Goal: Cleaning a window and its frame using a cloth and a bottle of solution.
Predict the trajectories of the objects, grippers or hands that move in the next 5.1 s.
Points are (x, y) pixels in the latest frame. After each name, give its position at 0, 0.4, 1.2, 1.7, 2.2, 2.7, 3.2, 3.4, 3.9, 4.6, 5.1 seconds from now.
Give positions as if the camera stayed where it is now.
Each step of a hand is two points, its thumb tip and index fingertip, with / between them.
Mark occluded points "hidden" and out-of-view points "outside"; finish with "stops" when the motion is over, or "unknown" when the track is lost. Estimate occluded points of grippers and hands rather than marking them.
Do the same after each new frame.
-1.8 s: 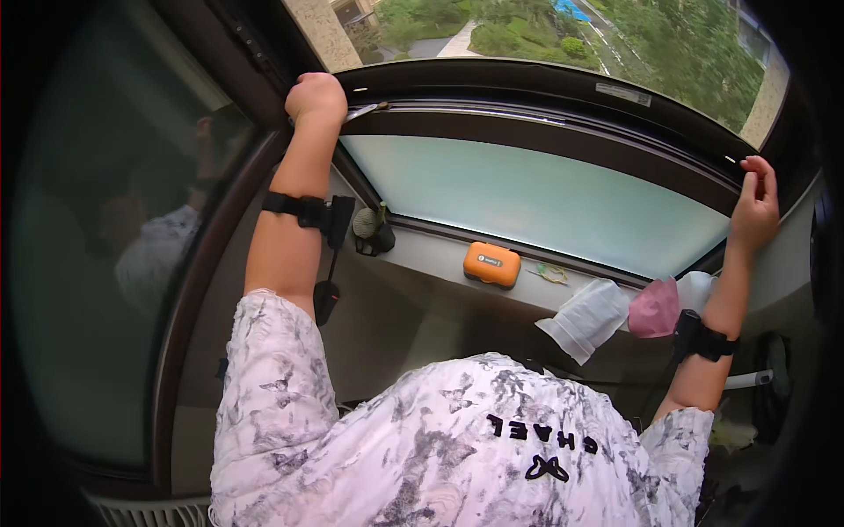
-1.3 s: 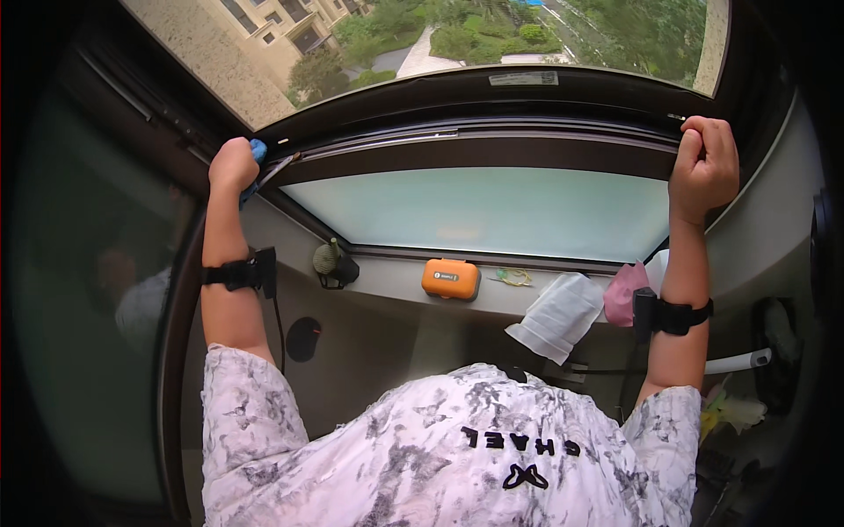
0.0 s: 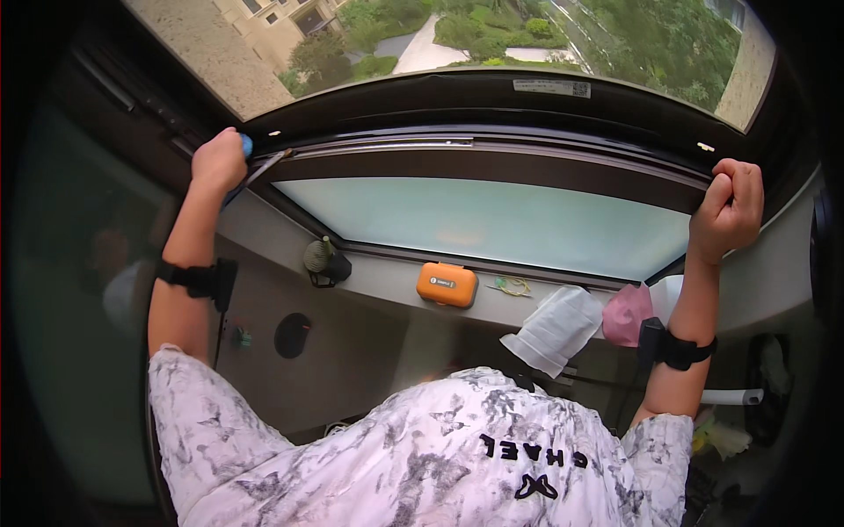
blue cloth: (245, 149) (231, 172) (274, 150) (384, 139) (466, 263) (494, 298) (513, 278) (503, 292) (442, 229) (650, 184) (482, 145)
left hand: (231, 156)/(235, 142) (231, 144)/(226, 147) (273, 134)/(277, 125) (399, 143)/(398, 112) (443, 277)/(469, 212) (475, 274)/(494, 254) (486, 312)/(502, 248) (510, 309)/(511, 223) (453, 210)/(447, 169) (721, 193)/(719, 174) (556, 167)/(570, 146)
right hand: (729, 174)/(719, 171) (728, 172)/(716, 170) (725, 157)/(717, 160) (722, 154)/(716, 155) (596, 247)/(540, 214) (542, 248)/(532, 245) (540, 256)/(538, 228) (518, 272)/(512, 246) (731, 200)/(731, 179) (753, 177)/(759, 150) (742, 140)/(739, 123)

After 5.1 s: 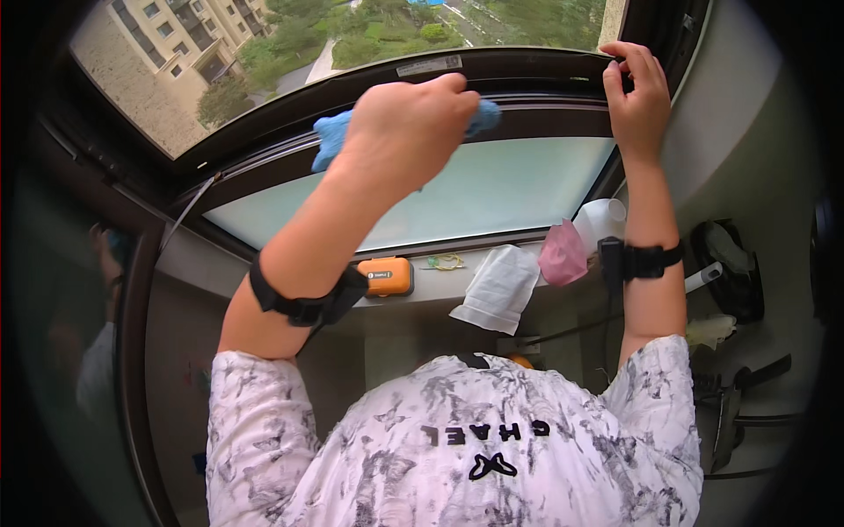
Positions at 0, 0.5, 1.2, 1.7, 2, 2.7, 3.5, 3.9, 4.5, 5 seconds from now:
blue cloth: (382, 129) (426, 121) (448, 110) (391, 133) (492, 136) (247, 205) (129, 226) (145, 227) (132, 231) (159, 231)
left hand: (449, 132)/(456, 111) (444, 113)/(444, 89) (541, 113)/(549, 109) (413, 116)/(423, 96) (552, 102)/(545, 86) (227, 161)/(211, 155) (165, 184)/(164, 188) (165, 193)/(165, 188) (156, 185)/(157, 185) (168, 196)/(163, 186)
right hand: (615, 65)/(608, 52) (615, 70)/(611, 69) (624, 73)/(620, 65) (629, 74)/(622, 65) (630, 78)/(623, 67) (647, 81)/(641, 71) (628, 78)/(621, 76) (626, 81)/(618, 79) (632, 85)/(623, 80) (625, 81)/(617, 79)

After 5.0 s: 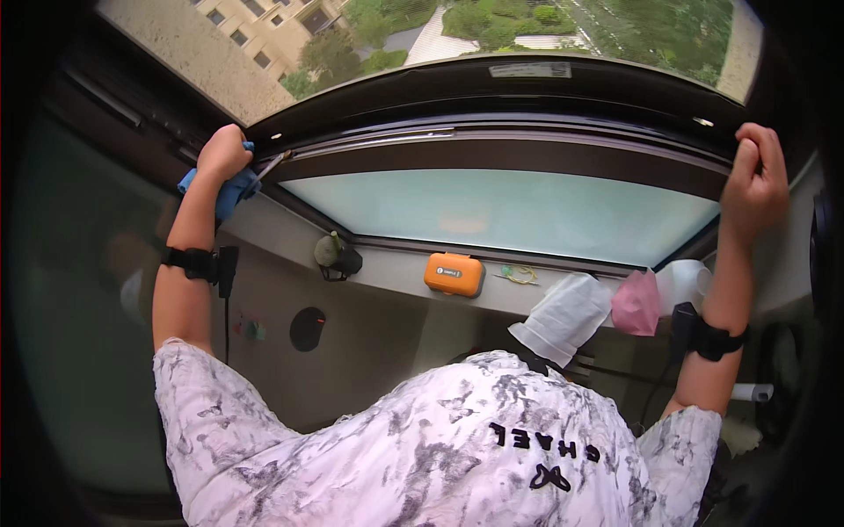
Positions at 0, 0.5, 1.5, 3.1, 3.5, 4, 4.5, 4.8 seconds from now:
blue cloth: (229, 187) (260, 172) (633, 295) (784, 266) (776, 281) (772, 255) (643, 231) (664, 233)
left hand: (242, 154)/(238, 143) (278, 143)/(272, 134) (597, 340)/(640, 256) (388, 94)/(395, 86) (381, 96)/(392, 91) stops
right hand: (752, 137)/(744, 132) (748, 126)/(739, 123) (637, 293)/(685, 238) (783, 192)/(765, 165) (789, 203)/(787, 161) (780, 185)/(770, 161) (656, 147)/(673, 139) (674, 181)/(678, 114)

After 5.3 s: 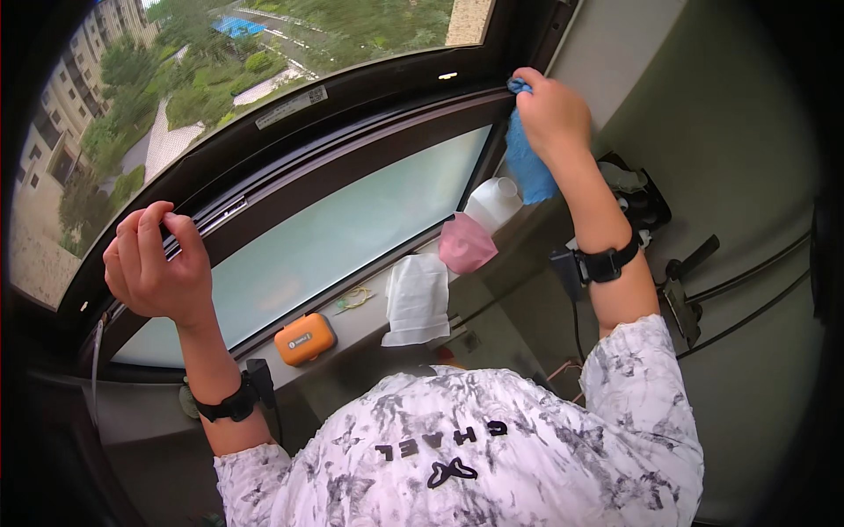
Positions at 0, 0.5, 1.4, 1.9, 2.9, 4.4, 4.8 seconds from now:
blue cloth: (527, 152) (341, 221) (374, 308) (353, 333) (503, 112) (334, 158) (455, 127)
left hand: (159, 213)/(166, 205) (163, 207)/(167, 197) (350, 285)/(339, 256) (326, 315)/(313, 293) (101, 260)/(99, 239) (106, 284)/(96, 261) (100, 284)/(97, 261)
right hand: (525, 93)/(517, 80) (317, 189)/(316, 167) (388, 284)/(341, 237) (366, 298)/(342, 279) (522, 97)/(525, 72) (313, 185)/(314, 139) (467, 132)/(490, 92)

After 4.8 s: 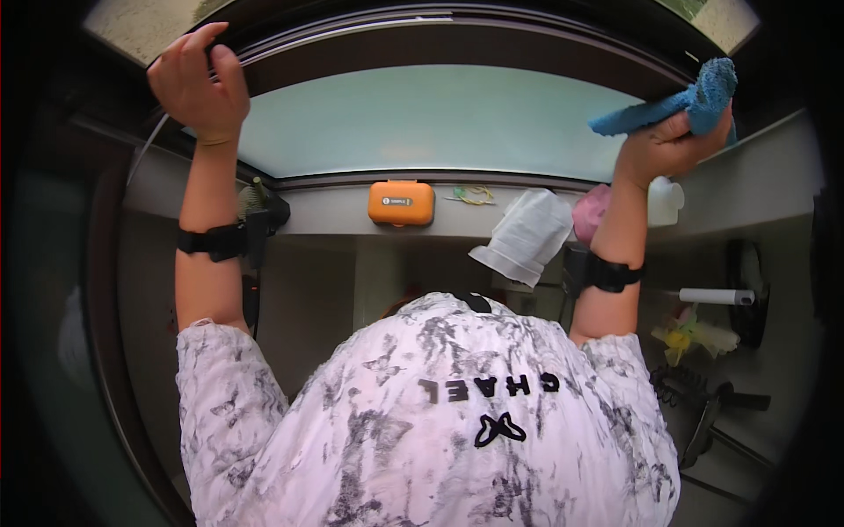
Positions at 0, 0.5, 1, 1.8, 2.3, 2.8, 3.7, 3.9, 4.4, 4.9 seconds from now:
blue cloth: (679, 105) (524, 110) (552, 206) (612, 308) (603, 326) (591, 308) (588, 304) (585, 306) (579, 304) (574, 307)
orange case: (401, 203) (401, 203) (401, 206) (329, 207) (318, 209) (312, 212) stops
pink cloth: (591, 213) (591, 213) (591, 213) (591, 213) (591, 213) (591, 213) (605, 223) (574, 205) (354, 197) (344, 196)
left hand: (214, 45)/(223, 22) (224, 42)/(228, 20) (399, 220)/(404, 183) (326, 230)/(338, 201) (349, 219)/(354, 191) (572, 207)/(584, 169) (584, 212)/(589, 202) (542, 196)/(546, 184) (338, 201)/(329, 198) (325, 208)/(308, 188)
right hand: (692, 118)/(721, 102) (485, 125)/(511, 102) (575, 200)/(572, 163) (634, 308)/(637, 281) (624, 325)/(625, 300) (599, 292)/(610, 268) (598, 287)/(603, 266) (593, 287)/(598, 266) (586, 286)/(589, 268) (580, 288)/(585, 270)

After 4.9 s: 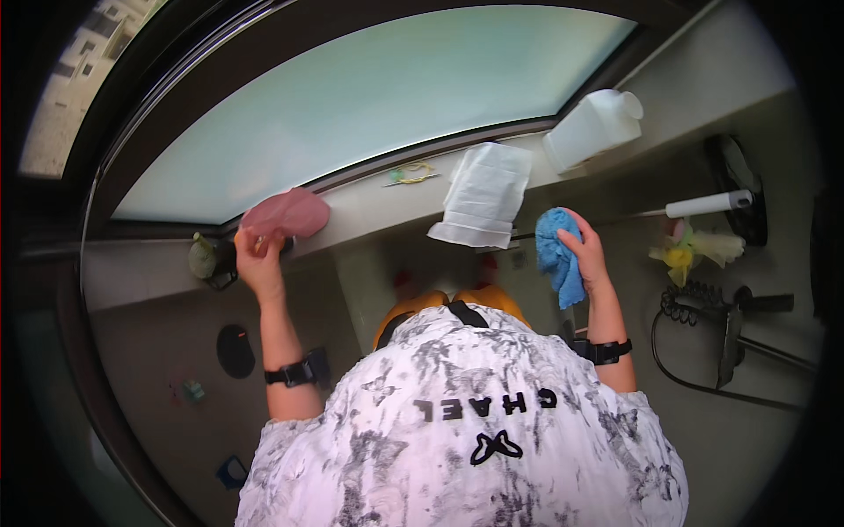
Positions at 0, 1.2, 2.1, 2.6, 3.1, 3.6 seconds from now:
blue cloth: (559, 254) (592, 280) (558, 142) (574, 162) (547, 157) (552, 181)
white plastic bottle: (593, 129) (600, 122) (385, 177) (425, 157) (437, 159) (456, 156)
left hand: (273, 233)/(251, 220) (595, 155)/(568, 100) (406, 213)/(361, 164) (434, 200)/(398, 152) (445, 204)/(411, 157) (461, 197)/(424, 152)
right hand: (559, 233)/(559, 212) (596, 268)/(605, 249) (543, 134)/(543, 128) (558, 159)/(551, 139) (557, 170)/(540, 147) (563, 203)/(542, 181)

